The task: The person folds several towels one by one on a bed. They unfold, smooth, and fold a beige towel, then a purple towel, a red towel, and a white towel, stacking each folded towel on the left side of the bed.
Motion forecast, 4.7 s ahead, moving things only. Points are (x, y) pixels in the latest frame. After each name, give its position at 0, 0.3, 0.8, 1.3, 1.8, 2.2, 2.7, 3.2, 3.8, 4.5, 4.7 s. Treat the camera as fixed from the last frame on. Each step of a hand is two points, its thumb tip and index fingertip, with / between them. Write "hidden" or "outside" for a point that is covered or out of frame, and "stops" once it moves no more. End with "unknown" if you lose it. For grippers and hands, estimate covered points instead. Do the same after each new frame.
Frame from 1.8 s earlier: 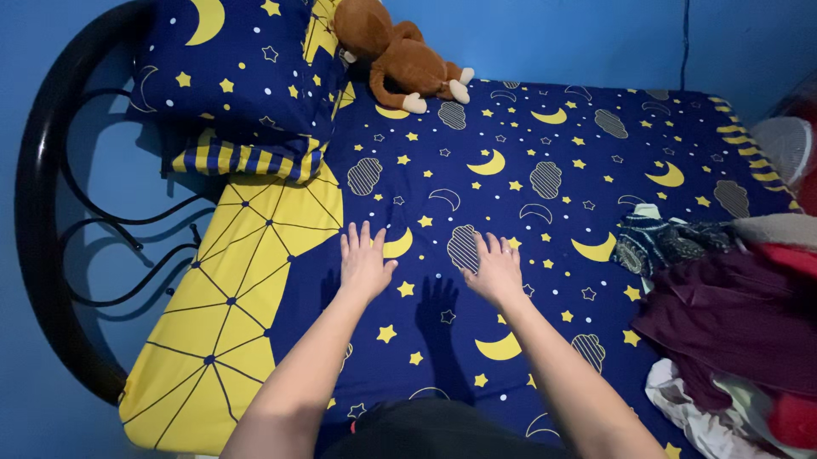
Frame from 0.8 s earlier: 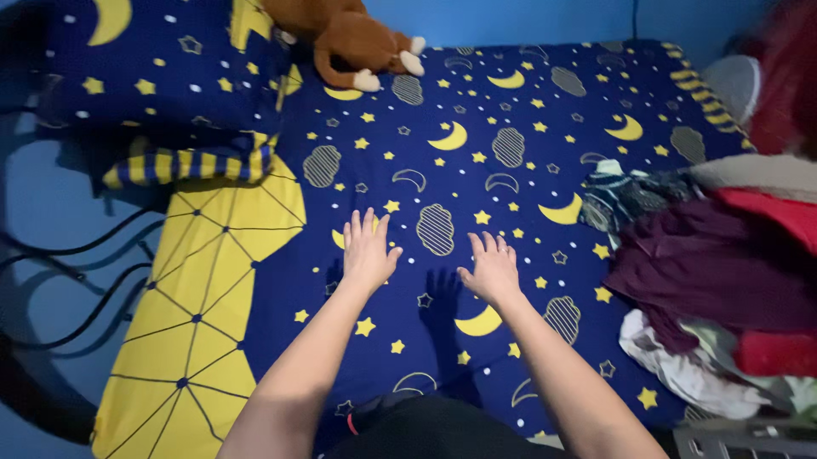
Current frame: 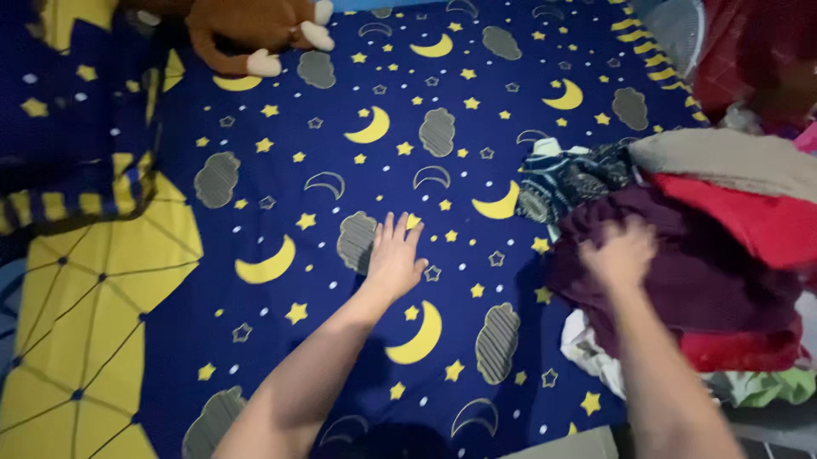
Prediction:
beige towel: (725, 158) (725, 158) (738, 184) (682, 172) (367, 241) (228, 327) (276, 284) (271, 248) (303, 303) (277, 292) (256, 295)
left hand: (425, 264)/(418, 222) (444, 252)/(443, 213) (470, 248)/(467, 210) (564, 230)/(528, 147) (308, 204)/(308, 181) (103, 264)/(107, 253) (233, 232)/(255, 210) (182, 343)/(211, 328) (266, 355)/(259, 354) (239, 274)/(245, 263) (197, 245)/(191, 242)
right hand: (587, 243)/(614, 220) (678, 226)/(708, 197) (729, 212)/(747, 214) (629, 152)/(639, 130) (419, 174)/(428, 137) (428, 284)/(448, 244) (337, 312)/(349, 273) (267, 208)/(263, 154) (359, 308)/(366, 301) (329, 288)/(332, 291) (358, 225)/(348, 218)

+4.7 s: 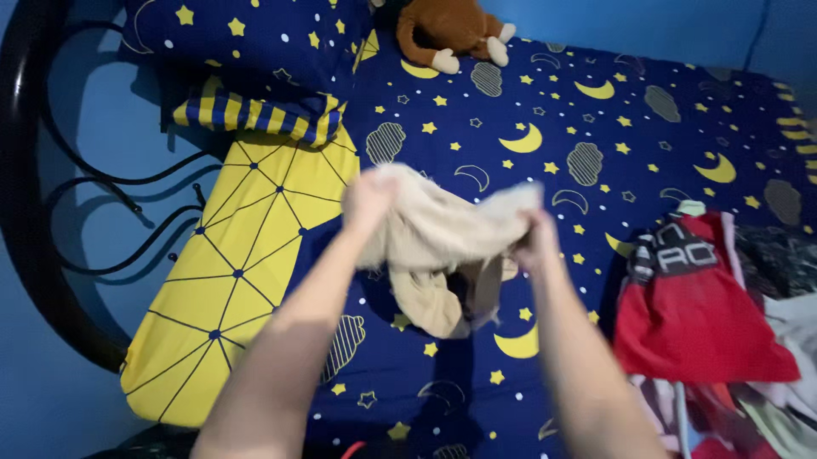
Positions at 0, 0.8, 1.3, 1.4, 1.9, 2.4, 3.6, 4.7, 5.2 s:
beige towel: (440, 240) (451, 281) (439, 244) (441, 244) (470, 281) (576, 280) (511, 308) (553, 264) (469, 293)
left hand: (396, 183)/(387, 180) (459, 225)/(464, 214) (364, 162)/(367, 151) (372, 165)/(369, 151) (487, 239)/(470, 221) (466, 224)/(462, 223) (538, 254)/(521, 237) (410, 201)/(423, 188) (387, 176)/(385, 149)
right hand: (523, 212)/(508, 204) (515, 253)/(507, 236) (548, 208)/(538, 212) (549, 199)/(539, 206) (514, 206)/(505, 189) (730, 160)/(740, 131) (571, 237)/(568, 237) (793, 141)/(789, 176) (593, 192)/(582, 174)

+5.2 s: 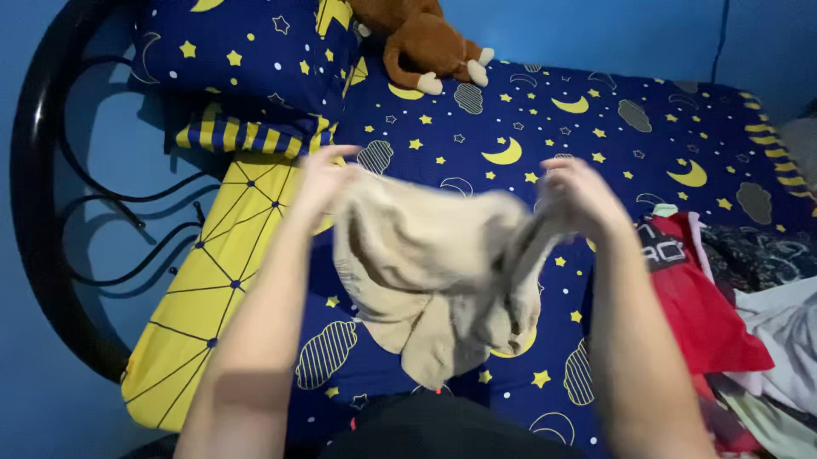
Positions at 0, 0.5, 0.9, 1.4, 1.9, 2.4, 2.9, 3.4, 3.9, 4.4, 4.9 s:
beige towel: (437, 268) (438, 279) (436, 294) (448, 280) (450, 267) (496, 233) (494, 246) (451, 215) (450, 157) (438, 274) (444, 189)
left hand: (362, 167)/(361, 145) (437, 189)/(444, 187) (433, 189)/(441, 185) (439, 177)/(452, 154) (459, 181)/(454, 178) (465, 249)/(472, 232) (315, 272)/(308, 270) (253, 171)/(246, 151) (209, 81)/(194, 29) (280, 328)/(276, 325) (288, 157)/(277, 145)
right hand: (539, 176)/(530, 162) (473, 213)/(457, 197) (431, 220)/(433, 211) (491, 150)/(500, 156) (482, 172)/(470, 143) (578, 93)/(566, 64) (685, 91)/(688, 80) (684, 125)/(682, 128) (740, 92)/(739, 77) (590, 338)/(594, 347) (653, 154)/(645, 154)

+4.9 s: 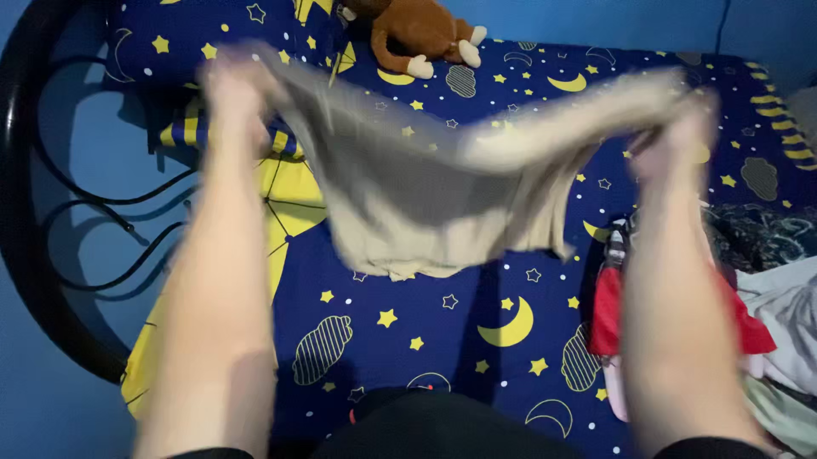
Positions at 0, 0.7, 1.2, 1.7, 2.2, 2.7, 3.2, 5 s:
beige towel: (440, 185) (437, 184) (444, 219) (438, 271) (441, 246) (448, 238) (444, 240) (416, 234)
left hand: (279, 157)/(268, 146) (276, 233)/(272, 231) (271, 283)/(267, 281) (269, 300)/(267, 301) (321, 195)/(313, 197) (334, 165)/(329, 166) (334, 237)/(324, 233) (395, 248)/(395, 244)
right hand: (657, 140)/(649, 141) (653, 248)/(654, 250) (593, 293)/(592, 299) (604, 335)/(593, 335) (598, 228)/(600, 224) (583, 193)/(588, 196) (556, 272)/(580, 276) (474, 238)/(483, 225)

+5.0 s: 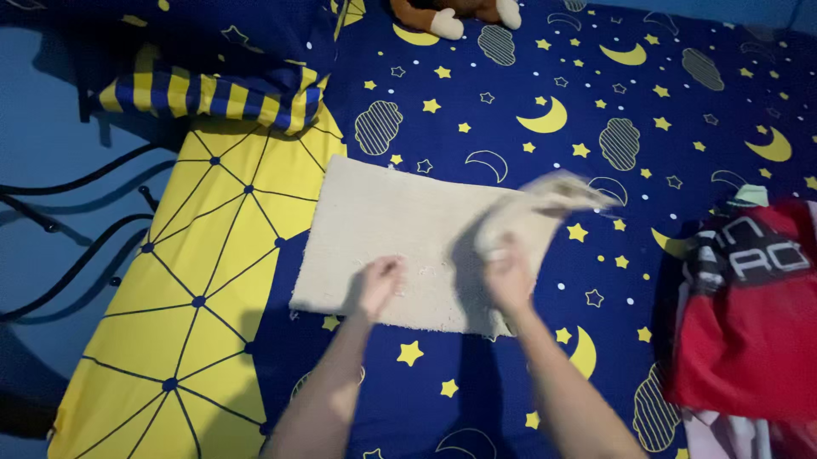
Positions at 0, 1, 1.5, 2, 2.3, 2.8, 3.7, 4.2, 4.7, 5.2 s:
beige towel: (428, 249) (398, 248) (418, 244) (458, 253) (463, 253) (455, 233) (186, 211) (16, 178) (105, 178) (189, 178)
left hand: (400, 267)/(399, 260) (341, 273)/(336, 255) (362, 249)/(352, 243) (489, 329)/(488, 320) (425, 283)/(404, 261) (409, 255)/(418, 262) (210, 284)/(240, 252) (56, 269)/(55, 237) (111, 218)/(123, 219) (214, 222)/(205, 229)
right hand: (505, 258)/(517, 240) (428, 335)/(420, 309) (440, 279)/(439, 279) (493, 288)/(490, 286) (506, 296)/(536, 281) (461, 261)/(465, 235) (292, 168)/(276, 179) (208, 105)/(199, 117) (249, 125)/(250, 122) (310, 209)/(336, 196)

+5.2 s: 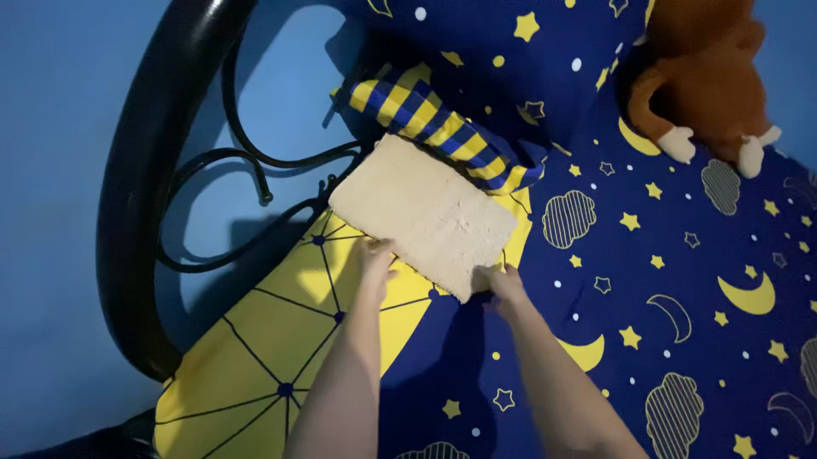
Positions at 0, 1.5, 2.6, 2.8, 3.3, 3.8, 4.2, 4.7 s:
beige towel: (425, 214) (529, 281) stops
purple towel: hidden hidden outside outside (747, 412) (617, 340) (730, 395) outside
left hand: (395, 243)/(374, 238) outside outside outside (706, 327)/(684, 305) (590, 277)/(575, 262) (744, 342)/(719, 317) outside
right hand: (481, 268)/(501, 262) outside outside outside outside outside outside outside

